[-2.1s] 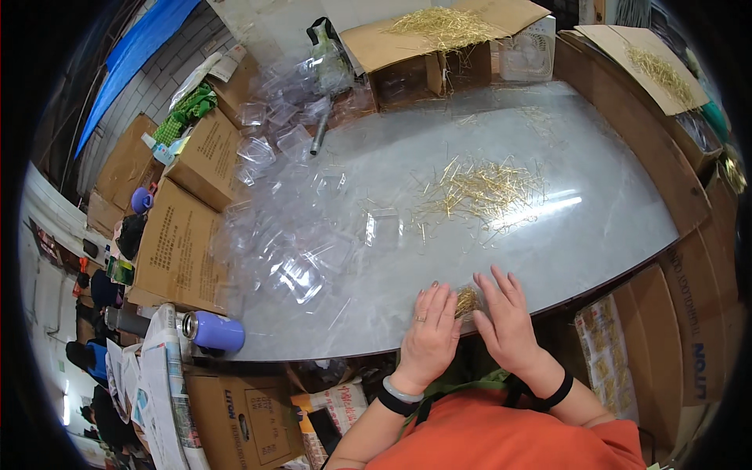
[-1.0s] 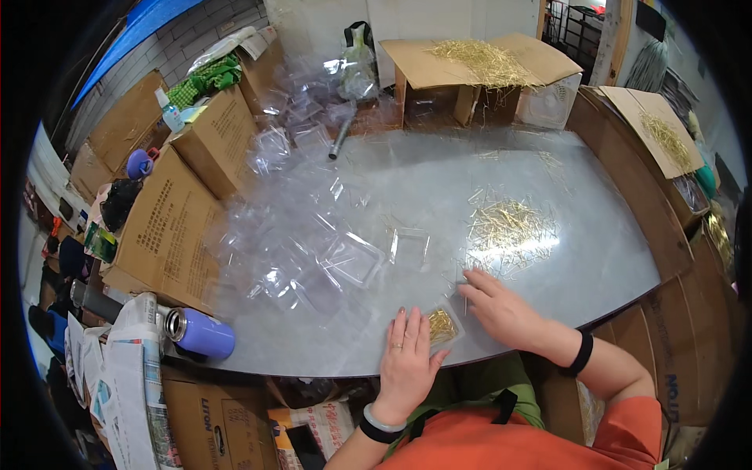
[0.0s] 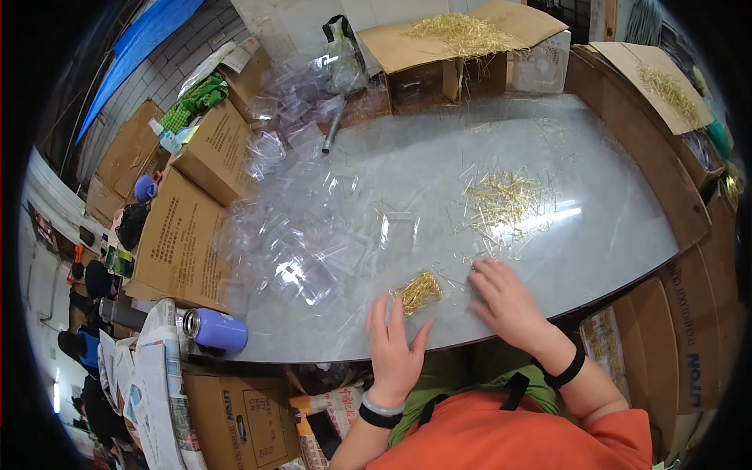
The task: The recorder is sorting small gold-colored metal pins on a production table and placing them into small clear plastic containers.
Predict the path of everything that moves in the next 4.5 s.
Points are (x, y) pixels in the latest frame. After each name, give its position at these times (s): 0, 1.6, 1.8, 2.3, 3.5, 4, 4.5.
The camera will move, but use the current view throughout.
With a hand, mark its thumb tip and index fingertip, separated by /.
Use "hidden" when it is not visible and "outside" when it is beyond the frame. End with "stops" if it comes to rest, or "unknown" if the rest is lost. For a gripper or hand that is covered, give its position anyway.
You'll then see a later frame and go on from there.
clear plastic container filled with gold pins: (417, 293) (411, 265) stops
small bunch of gold pins: (476, 278) (474, 303) (474, 301) (441, 313) (472, 307) (466, 307) (476, 306)
left hand: (427, 325)/(402, 299) (464, 324)/(458, 290) (465, 323)/(462, 293) (444, 329)/(428, 293) (459, 325)/(462, 283) (456, 322)/(448, 278) (465, 326)/(461, 289)
right hand: (474, 305)/(470, 278) (490, 321)/(492, 292) (487, 317)/(493, 283) (467, 329)/(451, 308) (478, 326)/(472, 286) (477, 324)/(470, 290) (503, 322)/(485, 280)

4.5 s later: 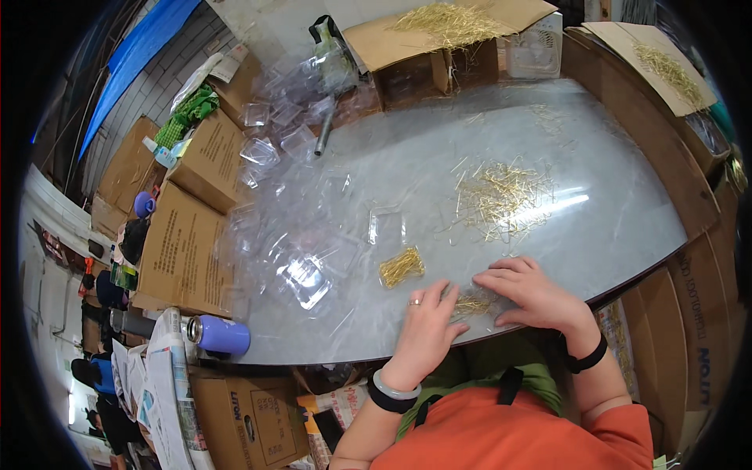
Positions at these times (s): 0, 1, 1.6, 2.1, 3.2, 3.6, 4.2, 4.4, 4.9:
small bunch of gold pins: (471, 305) (467, 305) (457, 313) (467, 307) (473, 306) (466, 311) (462, 309) (461, 308) (473, 301)
left hand: (461, 325)/(455, 288) (458, 324)/(459, 293) (448, 323)/(439, 279) (443, 328)/(450, 286) (449, 328)/(465, 292) (453, 326)/(456, 295) (459, 325)/(459, 300) (455, 324)/(458, 308) (370, 253)/(374, 237)
right hand: (500, 322)/(479, 279) (475, 318)/(461, 288) (463, 332)/(448, 298) (481, 320)/(471, 289) (491, 322)/(480, 289) (478, 327)/(463, 292) (470, 325)/(462, 293) (477, 320)/(467, 301) (489, 307)/(488, 295)

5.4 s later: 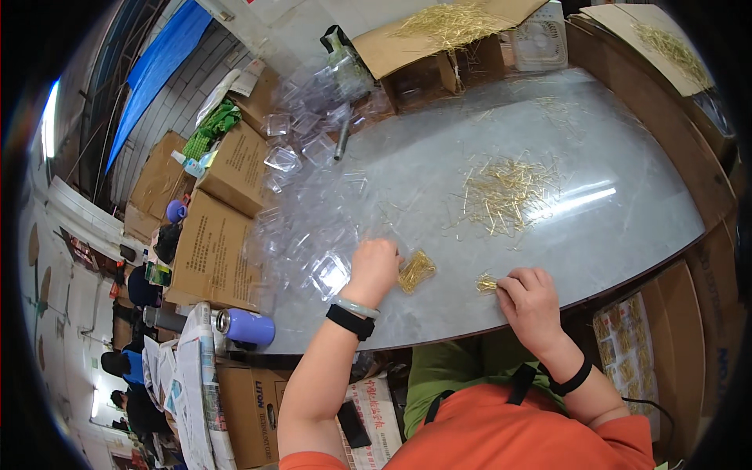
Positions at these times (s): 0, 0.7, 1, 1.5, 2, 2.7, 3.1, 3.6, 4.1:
clear plastic container filled with gold pins: (415, 271) (433, 278) (434, 278) (475, 347) (494, 359) (474, 355) (453, 315) (465, 312) (475, 308)
left hand: (399, 260)/(392, 258) (420, 281)/(413, 287) (417, 281)/(415, 288) (463, 360)/(458, 355) (490, 373)/(490, 346) (480, 371)/(475, 343) (463, 336)/(429, 296) (463, 336)/(438, 296) (472, 328)/(453, 287)
right hand: (503, 291)/(503, 283) (506, 288)/(507, 281) (506, 288)/(507, 282) (505, 288)/(508, 283) (500, 287)/(501, 281) (487, 350)/(480, 338) (470, 308)/(461, 297) (475, 317)/(474, 290) (480, 322)/(492, 274)

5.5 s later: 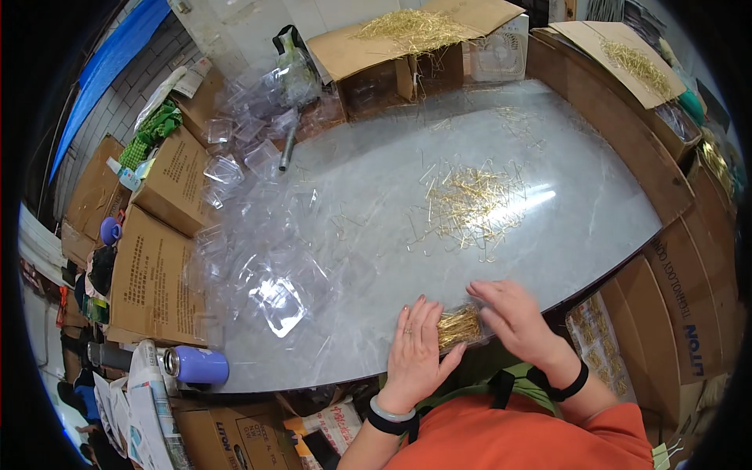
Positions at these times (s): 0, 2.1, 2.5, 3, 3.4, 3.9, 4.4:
clear plastic container filled with gold pins: (458, 327) (437, 329) (440, 329) (458, 326) (463, 324) (472, 324) (466, 316)
left hand: (461, 344)/(438, 305) (460, 342)/(420, 303) (459, 341)/(423, 302) (462, 342)/(438, 304) (470, 342)/(446, 301) (465, 337)/(449, 302) (463, 333)/(443, 298)
right hand: (481, 317)/(473, 290) (435, 317)/(442, 299) (437, 333)/(442, 299) (466, 333)/(468, 293) (477, 319)/(476, 291) (471, 340)/(476, 299) (465, 331)/(468, 290)

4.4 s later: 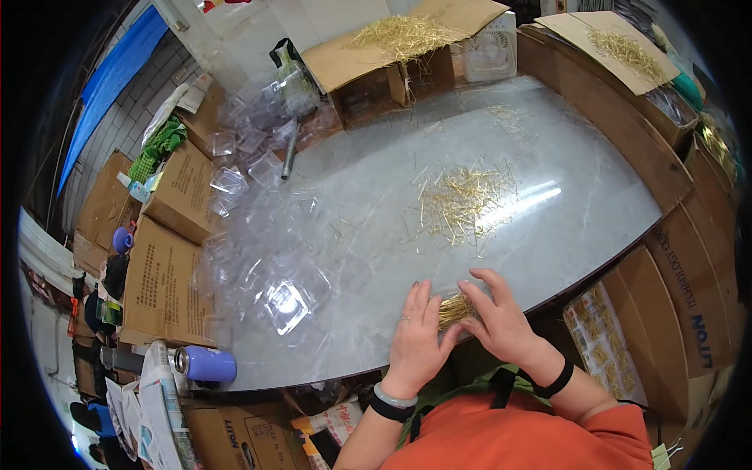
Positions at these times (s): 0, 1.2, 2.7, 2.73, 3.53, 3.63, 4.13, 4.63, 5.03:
clear plastic container filled with gold pins: (455, 310) (478, 293) (613, 181) stops
larger bunch of gold pins: hidden hidden (459, 247) (461, 249) (447, 265) (447, 259) (454, 275) (439, 283) (433, 291)
left hand: (458, 328)/(438, 294) (483, 340)/(449, 281) (445, 333)/(411, 294) (445, 333)/(412, 295) (436, 323)/(415, 293) (435, 324)/(414, 293) (459, 333)/(448, 298) (431, 332)/(404, 297) (440, 324)/(415, 286)
right hand: (460, 326)/(460, 286) (480, 314)/(481, 278) (458, 301)/(451, 257) (460, 310)/(453, 266) (455, 298)/(445, 269) (455, 300)/(444, 274) (469, 298)/(478, 265) (466, 306)/(455, 281) (465, 302)/(450, 284)

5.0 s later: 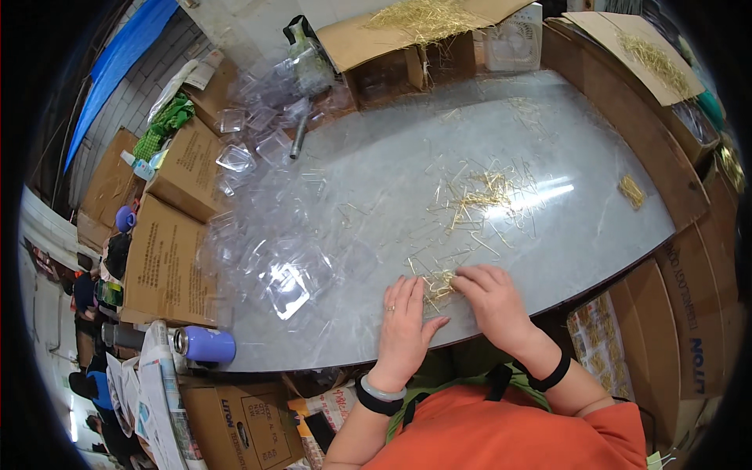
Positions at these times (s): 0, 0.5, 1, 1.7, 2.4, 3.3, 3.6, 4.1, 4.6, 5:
larger bunch of gold pins: (438, 286) (444, 294) (435, 298) (455, 302) (442, 311) (444, 307) (444, 303) (444, 306) (447, 298) (455, 300)
left hand: (442, 319)/(419, 279) (438, 318)/(437, 304) (437, 328)/(406, 284) (454, 327)/(449, 286) (438, 334)/(419, 289) (425, 327)/(420, 291) (442, 317)/(433, 284) (442, 321)/(432, 283) (433, 318)/(435, 288) (448, 330)/(434, 280)
right hand: (470, 299)/(456, 280) (460, 307)/(449, 278) (468, 308)/(451, 287) (465, 319)/(462, 290) (460, 324)/(457, 289) (455, 324)/(444, 285) (462, 318)/(450, 290) (457, 319)/(448, 287) (462, 312)/(454, 286) (478, 308)/(468, 274)

